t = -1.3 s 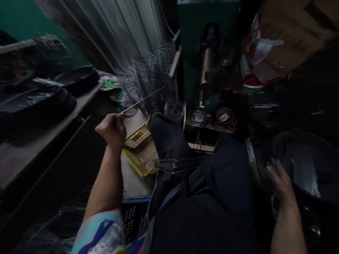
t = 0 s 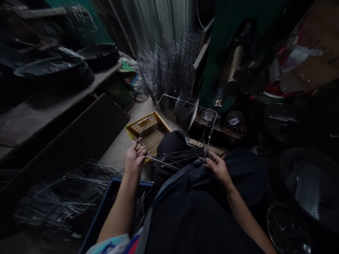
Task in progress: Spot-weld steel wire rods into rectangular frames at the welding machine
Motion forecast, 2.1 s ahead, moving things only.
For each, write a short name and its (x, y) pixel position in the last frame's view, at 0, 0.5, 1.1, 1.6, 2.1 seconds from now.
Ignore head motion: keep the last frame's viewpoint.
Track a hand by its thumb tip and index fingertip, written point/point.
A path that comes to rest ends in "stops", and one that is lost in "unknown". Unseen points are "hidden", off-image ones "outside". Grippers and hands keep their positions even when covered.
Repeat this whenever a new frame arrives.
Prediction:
rectangular steel wire frame: (177, 131) (192, 128) (200, 132) (211, 140) (219, 150)
left hand: (134, 140)/(140, 139) (154, 137)/(158, 134) (168, 149)/(168, 139) (180, 151)/(179, 140) (179, 131)/(180, 127)
right hand: (207, 157)/(206, 148) (221, 146)/(220, 141) (231, 152)/(229, 147) (247, 151)/(244, 148) (258, 139)/(252, 135)

